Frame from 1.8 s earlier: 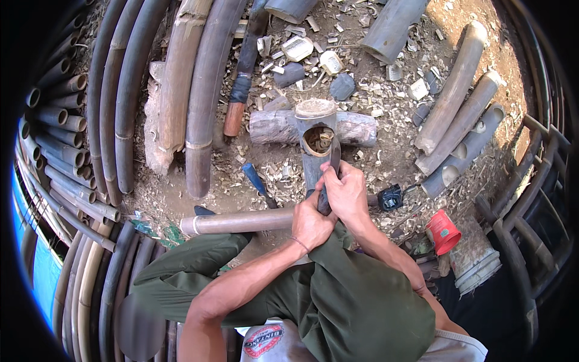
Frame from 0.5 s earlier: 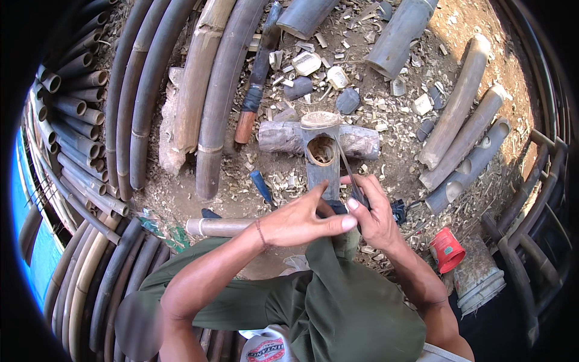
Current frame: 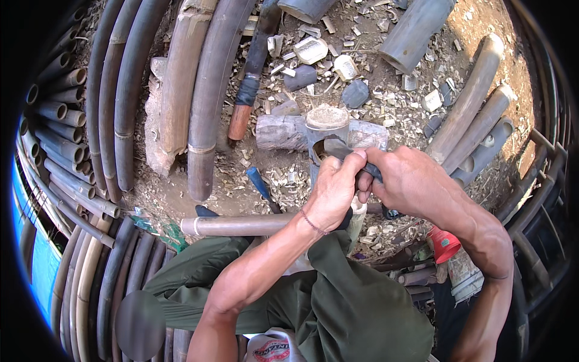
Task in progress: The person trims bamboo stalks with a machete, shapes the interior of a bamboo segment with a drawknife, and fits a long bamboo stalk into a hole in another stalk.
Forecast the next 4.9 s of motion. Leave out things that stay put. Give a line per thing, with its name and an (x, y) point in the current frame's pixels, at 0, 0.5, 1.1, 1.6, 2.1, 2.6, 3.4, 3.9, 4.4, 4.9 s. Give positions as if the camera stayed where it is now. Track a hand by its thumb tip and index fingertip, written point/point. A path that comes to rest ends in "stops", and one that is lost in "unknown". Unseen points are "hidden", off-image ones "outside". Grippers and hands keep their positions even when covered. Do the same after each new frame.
curved carving knife with dark wooden handle: (369, 167) (381, 89) (356, 199) (334, 199) (385, 124) (367, 193) (307, 160) (323, 188) (421, 212) (402, 151)
left hand: (360, 150)/(371, 171) (312, 143)/(331, 137) (345, 180)/(351, 202) (334, 174)/(324, 201) (325, 143)/(347, 155) (352, 245)/(343, 200) (265, 169)/(260, 153) (287, 205)/(283, 188) (400, 247)/(381, 193) (341, 170)/(319, 155)
right hand: (378, 179)/(372, 165) (346, 154)/(347, 143) (354, 207)/(351, 197) (332, 205)/(334, 185) (357, 156)/(358, 147) (358, 186)/(353, 189) (335, 149)/(313, 143) (339, 176)/(316, 179) (380, 199)/(413, 164) (369, 148)/(381, 135)

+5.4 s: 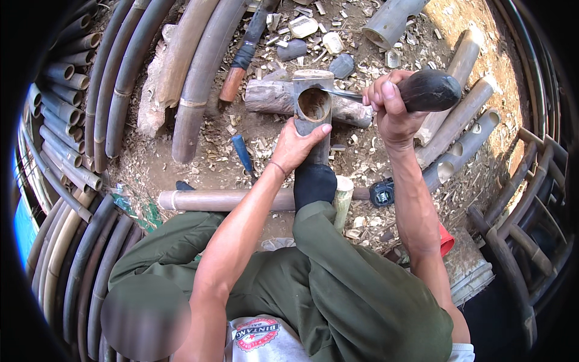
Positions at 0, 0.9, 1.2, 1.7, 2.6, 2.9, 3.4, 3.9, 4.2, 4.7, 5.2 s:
curved carving knife with dark wooden handle: (394, 96) (341, 177) (328, 178) (335, 178) (339, 175) (331, 174) (329, 159) (368, 82) (360, 72) (330, 158) (324, 158)
left hand: (328, 128)/(312, 121) (319, 134)/(319, 120) (321, 133)/(318, 122) (329, 131)/(320, 126) (311, 133)/(310, 123) (317, 128)/(314, 126) (319, 119)/(311, 129) (332, 105)/(318, 128) (323, 105)/(312, 128) (308, 124)/(315, 120) (312, 119)/(313, 134)
right hand: (382, 83)/(388, 81) (317, 205)/(318, 185) (311, 207)/(311, 191) (325, 201)/(318, 188) (333, 202)/(324, 191) (328, 201)/(318, 191) (326, 183)/(318, 173) (364, 63)/(374, 61) (344, 55)/(350, 51) (317, 186)/(313, 171) (317, 182)/(311, 176)

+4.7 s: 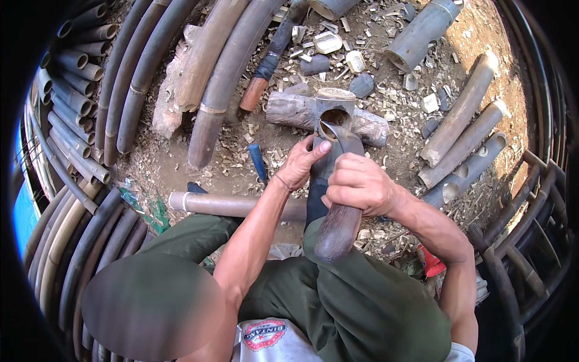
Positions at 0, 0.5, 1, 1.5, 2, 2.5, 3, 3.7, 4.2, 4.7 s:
curved carving knife with dark wooden handle: (348, 179) (339, 175) (405, 127) (408, 128) (405, 151) (350, 193) (358, 178) (358, 194) (294, 174) (340, 180)
left hand: (328, 142)/(332, 136) (331, 136)/(329, 148) (345, 149)/(333, 139) (344, 149)/(331, 139) (343, 148)/(335, 138) (346, 146)/(336, 140) (354, 142)/(321, 140) (321, 218)/(325, 183) (255, 191)/(267, 163) (336, 223)/(324, 197)
right hand: (333, 205)/(332, 191) (330, 197)/(326, 192) (397, 122)/(405, 114) (409, 114)/(414, 110) (392, 147)/(402, 139) (340, 218)/(335, 206) (345, 199)/(342, 193) (372, 174)/(353, 163) (311, 159)/(295, 160) (337, 160)/(332, 175)

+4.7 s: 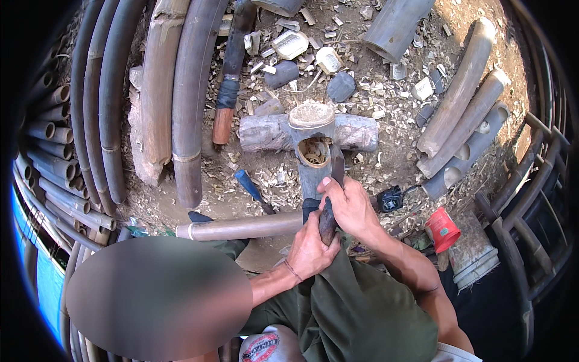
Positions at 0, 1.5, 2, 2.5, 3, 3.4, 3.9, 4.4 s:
curved carving knife with dark wooden handle: (333, 195) (322, 204) (359, 174) (360, 140) (380, 198) (398, 150) (396, 174) (396, 174)
long dark bamboo stalk: (115, 54) (115, 54) (115, 54) (115, 54) (115, 54) (115, 54) (95, 85) (96, 80)
left hand: (336, 238)/(320, 212) (316, 176)/(306, 203) (354, 147)/(364, 175) (307, 138)/(332, 144) (183, 155)/(149, 147) (142, 125)/(116, 124) (143, 167)/(121, 153) (137, 164)/(123, 151)
right hand: (326, 181)/(324, 193) (311, 209)/(312, 189) (372, 178)/(369, 160) (348, 157)/(346, 146) (387, 179)/(376, 160) (387, 154)/(404, 134) (395, 207)/(406, 193) (387, 207)/(396, 193)

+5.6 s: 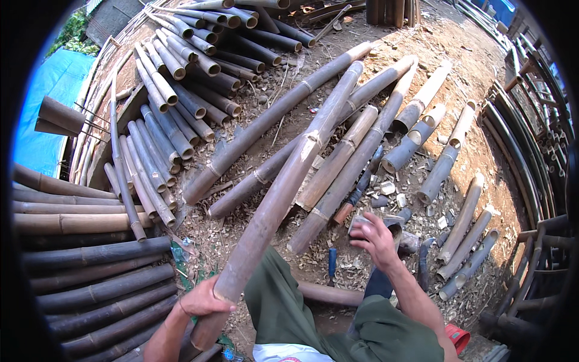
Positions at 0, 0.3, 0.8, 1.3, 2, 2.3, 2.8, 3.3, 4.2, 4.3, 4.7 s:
curved carving knife with dark wooden handle: (422, 264) (422, 264) (422, 264) (422, 264) (422, 264) (422, 264) (418, 265) (405, 283) (428, 276) (418, 272) (413, 276)
long dark bamboo stalk: (294, 172) (310, 199) (497, 132) (533, 183) hidden hidden (538, 240) (517, 242) (498, 252) (485, 247) (476, 248)
left hand: (236, 308)/(233, 282) outside/(245, 338) (391, 267)/(388, 215) (411, 252)/(425, 219) (528, 303)/(551, 249) (524, 293)/(550, 230) (489, 286)/(510, 240) (469, 282)/(489, 237) (449, 266)/(459, 231) (439, 262)/(447, 229) (431, 258)/(431, 229)
right hand: (364, 228)/(362, 217) (309, 163)/(305, 161) unknown

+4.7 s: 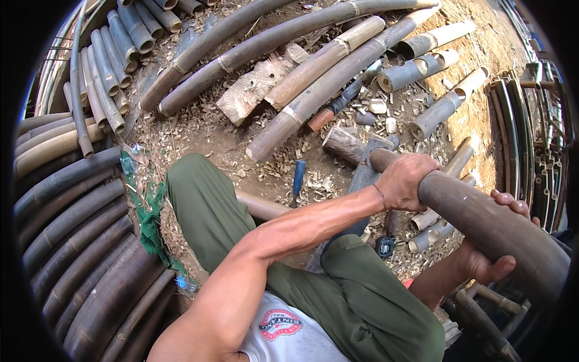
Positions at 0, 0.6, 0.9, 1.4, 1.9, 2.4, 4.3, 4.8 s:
curved carving knife with dark wooden handle: (393, 220) (393, 220) (396, 214) (402, 203) (410, 216) (398, 198) (359, 202) (399, 183)
long dark bamboo stalk: (475, 215) (462, 116) (352, 83) (278, 15) (349, 20) stops
left hand: (429, 206)/(439, 171) (435, 198)/(424, 119) (352, 181)/(325, 143) (172, 108)/(164, 79) (337, 199)/(334, 184) (390, 184)/(395, 193) (366, 181)/(348, 196) (395, 174)/(392, 192)
right hand: (502, 279)/(532, 217) (548, 85)/(511, 57) (398, 37)/(375, 39) (391, 205)/(404, 199) (399, 224)/(409, 208) (403, 211)/(405, 190) (357, 205)/(363, 188) (399, 192)/(397, 179)

